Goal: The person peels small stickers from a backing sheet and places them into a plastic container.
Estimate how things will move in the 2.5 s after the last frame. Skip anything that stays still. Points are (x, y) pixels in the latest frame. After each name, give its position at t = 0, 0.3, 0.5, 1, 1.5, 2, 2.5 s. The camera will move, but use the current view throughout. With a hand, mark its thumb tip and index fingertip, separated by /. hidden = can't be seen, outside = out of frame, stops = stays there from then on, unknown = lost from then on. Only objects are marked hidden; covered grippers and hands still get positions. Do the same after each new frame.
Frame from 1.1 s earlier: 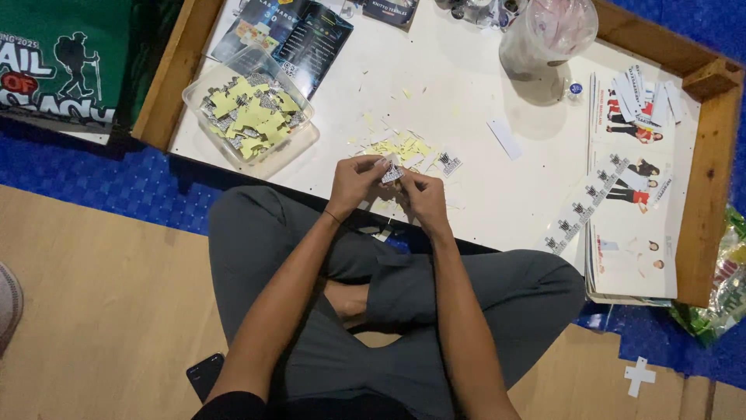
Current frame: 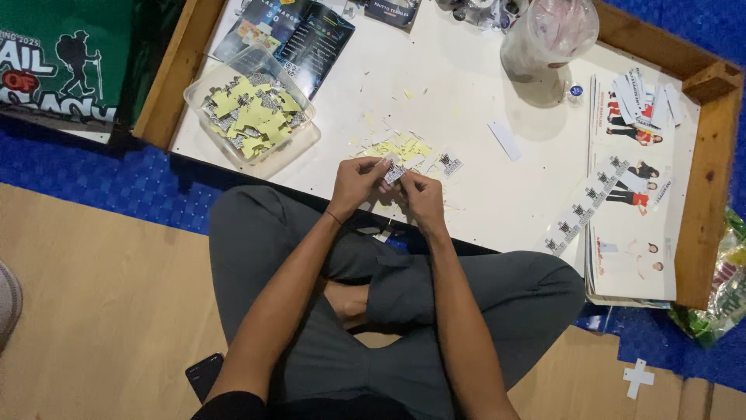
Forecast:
left hand: (391, 160)/(391, 160) (390, 158)/(392, 162) (391, 161)/(394, 166) (396, 170)/(399, 171) (394, 170)/(396, 171) (395, 171)/(397, 174) (396, 167)/(395, 168)
right hand: (404, 171)/(399, 186) (405, 171)/(399, 184) (403, 170)/(400, 187) (403, 170)/(399, 184) (405, 172)/(397, 168) (405, 170)/(399, 165) (392, 176)/(395, 174)

